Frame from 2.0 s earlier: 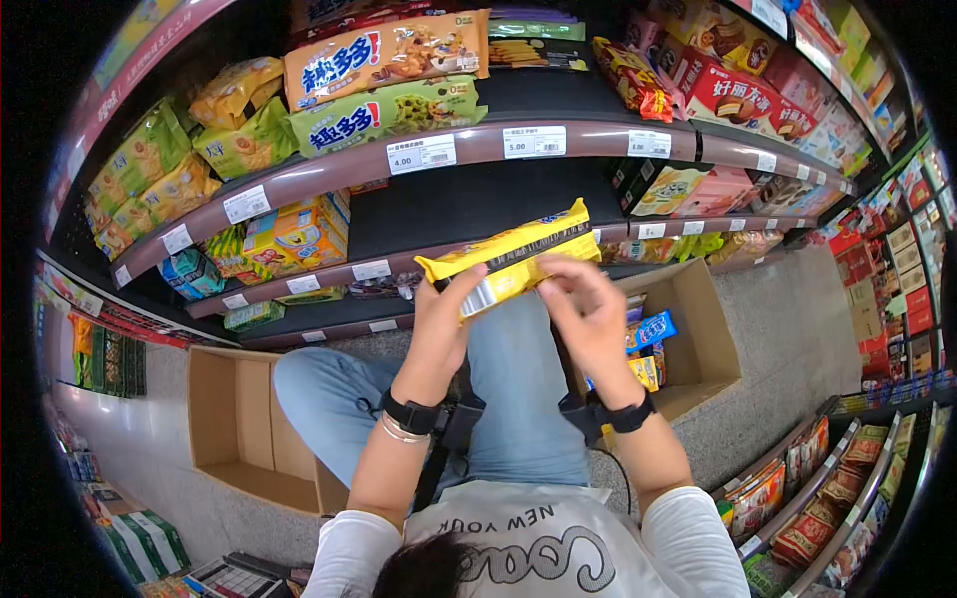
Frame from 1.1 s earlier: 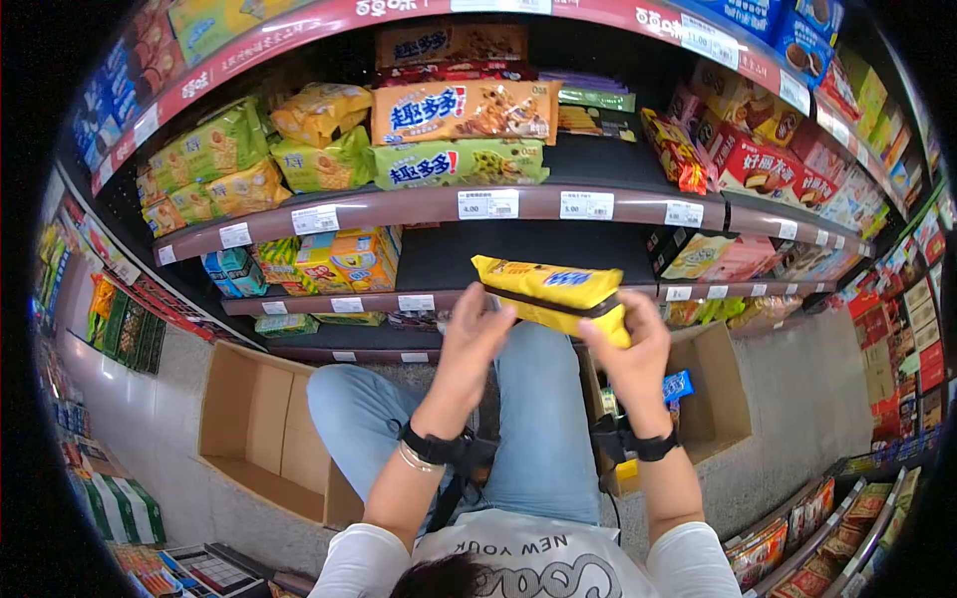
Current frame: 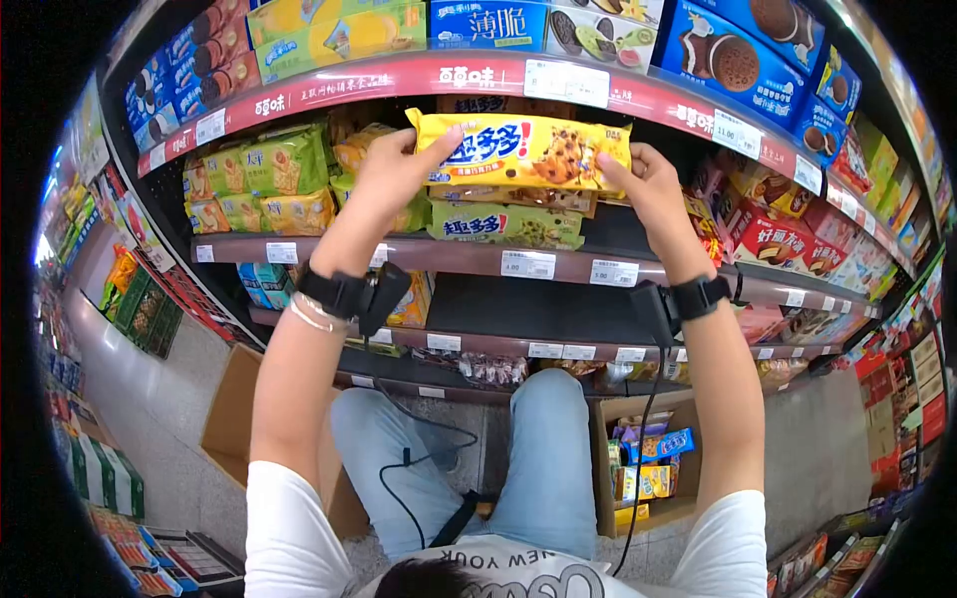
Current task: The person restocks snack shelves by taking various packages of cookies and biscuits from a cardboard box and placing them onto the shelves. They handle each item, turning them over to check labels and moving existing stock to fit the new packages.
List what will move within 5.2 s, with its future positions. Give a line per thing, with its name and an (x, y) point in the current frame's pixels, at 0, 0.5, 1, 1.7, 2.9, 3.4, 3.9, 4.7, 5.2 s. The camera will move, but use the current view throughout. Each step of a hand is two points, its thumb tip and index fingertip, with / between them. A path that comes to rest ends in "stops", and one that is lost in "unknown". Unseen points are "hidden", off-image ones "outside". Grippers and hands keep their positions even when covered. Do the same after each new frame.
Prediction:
yellow Chips Ahoy cookie pack: (520, 152) (513, 127) (508, 126) (513, 119) hidden hidden (510, 124) stops
yellow SpongeBob biscuit box: (646, 481) (646, 481) (646, 481) (646, 481) (652, 477) (647, 478) (697, 433) (540, 398) (470, 381)
left hand: (458, 137)/(444, 149) (463, 102)/(450, 85) (453, 100)/(447, 94) (454, 113)/(440, 102) (645, 458)/(640, 465) (643, 475)/(640, 475) (686, 417)/(683, 407) (527, 385)/(531, 372) (481, 389)/(486, 367)
right hand: (600, 159)/(606, 153) (578, 122)/(589, 102) (570, 124)/(579, 106) (614, 130)/(616, 126) (671, 446)/(674, 451) (659, 464)/(657, 472) (714, 443)/(707, 444) (567, 424)/(568, 405) (494, 427)/(498, 397)

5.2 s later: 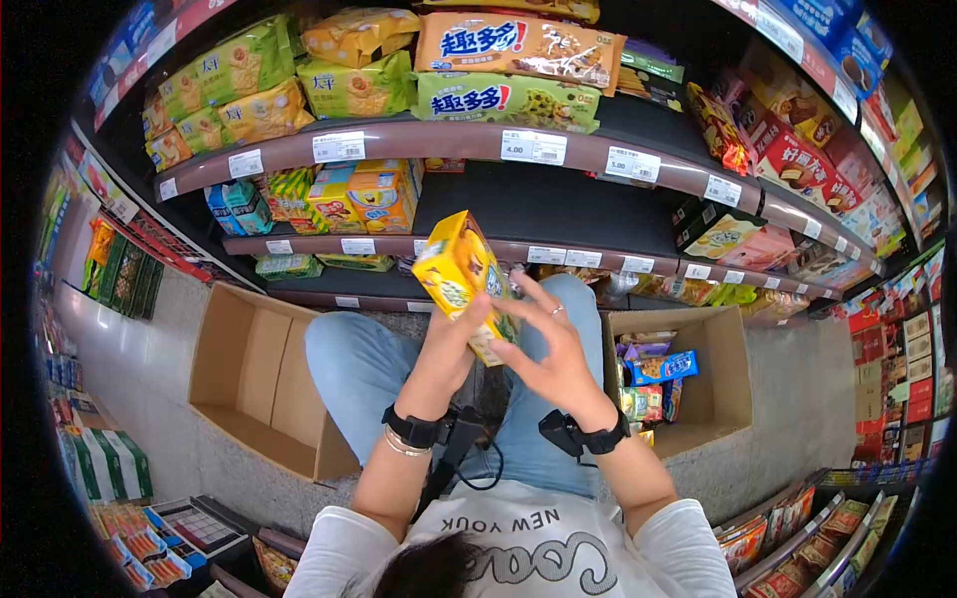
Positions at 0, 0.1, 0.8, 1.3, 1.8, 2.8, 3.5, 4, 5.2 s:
yellow SpongeBob biscuit box: (467, 284) (472, 289) (493, 288) (451, 276) (457, 199) (441, 188) (441, 178) stops
left hand: (481, 294)/(485, 267) (455, 284)/(476, 268) (462, 283)/(477, 253) (440, 281)/(426, 251) (438, 225)/(428, 202) (444, 206)/(424, 188) (446, 170)/(436, 164) (445, 198)/(445, 193) (669, 354)/(670, 361)
right hand: (499, 343)/(503, 304) (501, 337)/(498, 302) (477, 346)/(513, 263) (475, 307)/(478, 265) (467, 219)/(477, 192) (452, 173)/(460, 155) (464, 172)/(473, 160) (473, 180)/(476, 178) (667, 348)/(664, 351)

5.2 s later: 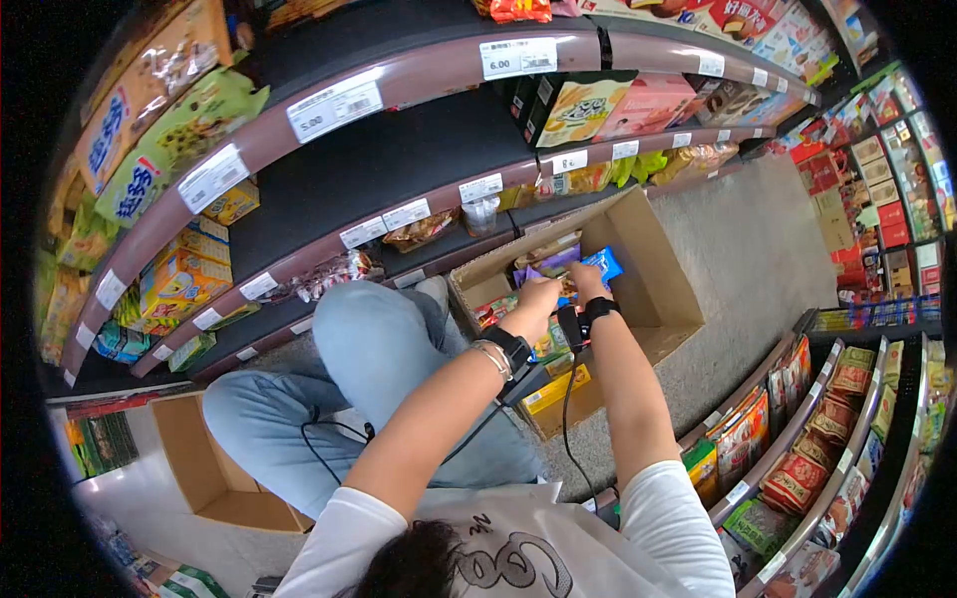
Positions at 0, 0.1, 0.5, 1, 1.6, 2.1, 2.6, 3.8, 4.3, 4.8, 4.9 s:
green SpongeBob biscuit box: hidden hidden hidden (558, 331) (582, 294) (419, 323) (337, 338) (264, 347) (251, 350) (237, 248) (252, 223)
left hand: (557, 284)/(561, 293) (567, 283)/(572, 294) (554, 304)/(532, 308) (537, 306)/(528, 314) (541, 282)/(543, 278) (351, 310)/(383, 293) (272, 334)/(314, 322) (202, 355)/(215, 324) (219, 355)/(217, 317) (227, 281)/(217, 255) (253, 258)/(230, 231)
right hand: (564, 266)/(565, 268) (569, 271)/(570, 283) (564, 333)/(561, 316) (557, 315)/(573, 314) (630, 283)/(626, 279) (487, 352)/(492, 248) (353, 323)/(364, 290) (289, 350)/(313, 288) (275, 352)/(257, 307) (246, 263)/(257, 228) (256, 236)/(267, 203)

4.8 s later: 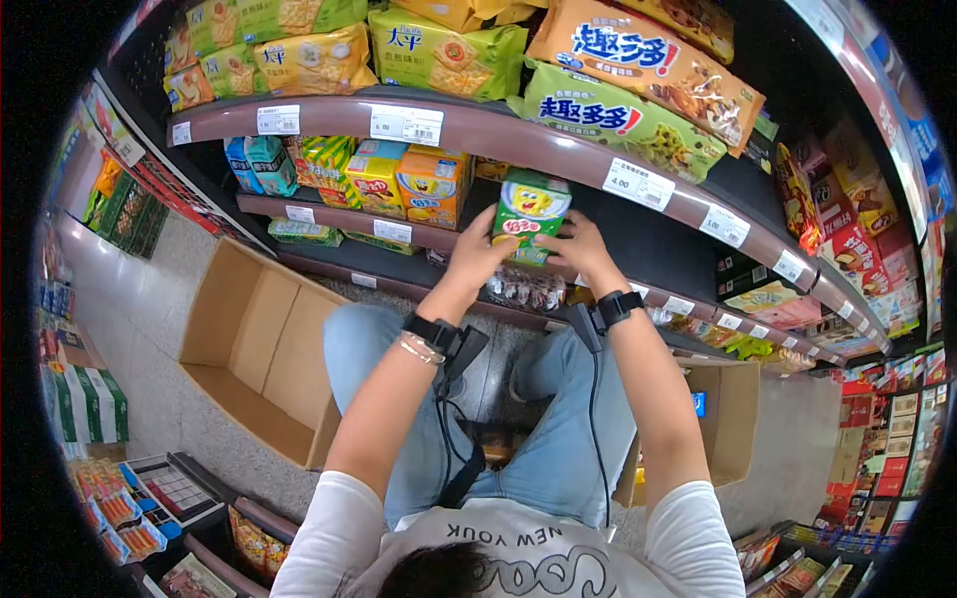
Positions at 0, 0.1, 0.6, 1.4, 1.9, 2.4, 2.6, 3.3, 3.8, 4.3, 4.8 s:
green SpongeBob biscuit box: (531, 218) (544, 208) (548, 185) (550, 176) hidden hidden hidden (547, 166) stops
left hand: (517, 239)/(508, 206) (532, 236)/(517, 194) (552, 196)/(539, 172) (553, 181)/(548, 170) (556, 170)/(552, 161) (548, 179)/(539, 169) (537, 190)/(533, 183) (720, 366)/(724, 368) (712, 384)/(711, 384) (674, 375)/(674, 375) (676, 373)/(674, 377)
right hand: (536, 239)/(552, 217) (549, 223)/(563, 204) (564, 184)/(573, 170) (569, 175)/(573, 169) (574, 175)/(576, 171) (576, 183)/(578, 180) (583, 185)/(585, 179) (727, 350)/(721, 348) (680, 385)/(673, 388) (613, 396)/(613, 397) (642, 405)/(647, 408)

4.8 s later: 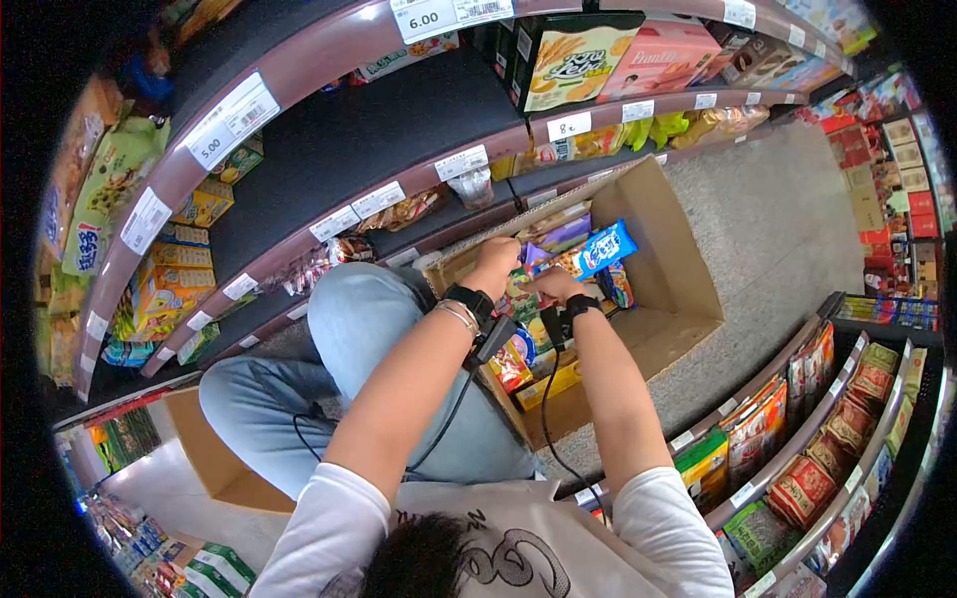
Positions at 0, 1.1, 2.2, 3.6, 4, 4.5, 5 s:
red SpongeBob biscuit box: (525, 295) (453, 369) (238, 376) (212, 235) (209, 230) (205, 231) (200, 228)
left hand: (520, 243)/(524, 246) (358, 325)/(398, 301) (201, 397)/(213, 365) (207, 272)/(191, 259) (215, 254)/(197, 243) (214, 251)/(202, 241) (177, 253)/(183, 229)
right hand: (522, 293)/(537, 290) (529, 379)/(515, 321) (253, 376)/(256, 319) (219, 240)/(224, 203) (213, 231)/(212, 196) (200, 240)/(203, 208) (199, 254)/(206, 228)

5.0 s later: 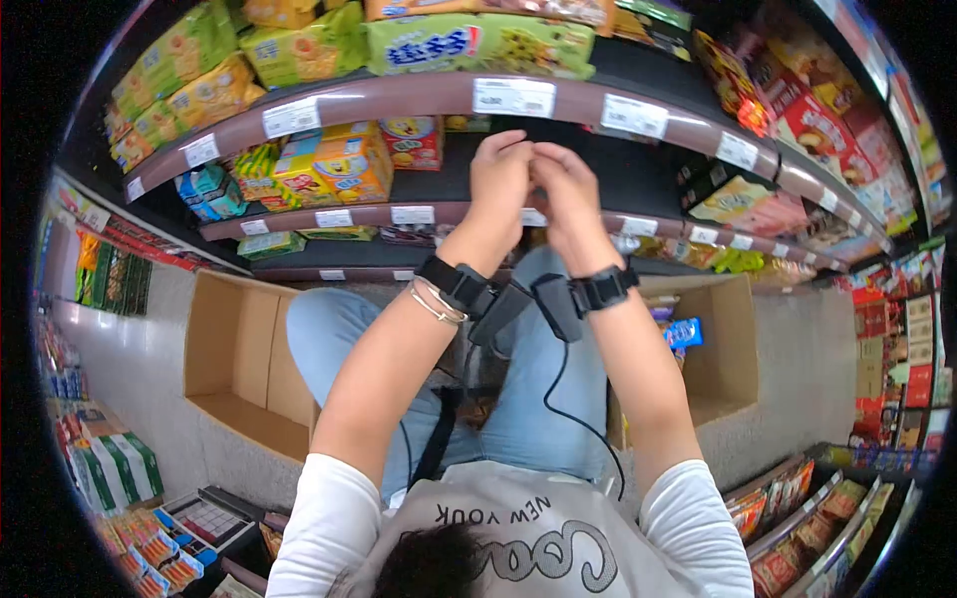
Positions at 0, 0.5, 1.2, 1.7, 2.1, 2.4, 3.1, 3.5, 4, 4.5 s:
blue Chips Ahoy cookie pack: (679, 335) (679, 335) (663, 338) (670, 325) (698, 320) (712, 335) (568, 249) (524, 257) (514, 263) (518, 265)
left hand: (531, 144)/(523, 133) (690, 295)/(691, 289) (661, 298)/(663, 304) (666, 302)/(665, 303) (693, 297)/(686, 298) (720, 291)/(720, 305) (471, 194)/(503, 189) (415, 222)/(442, 213) (407, 226)/(433, 216) (418, 228)/(435, 222)
right hand: (533, 161)/(534, 148) (721, 282)/(719, 277) (653, 331)/(653, 341) (670, 326)/(668, 329) (706, 321)/(700, 322) (717, 339)/(713, 331) (630, 284)/(628, 259) (603, 263)/(602, 246) (593, 269)/(588, 250) (576, 275)/(572, 251)

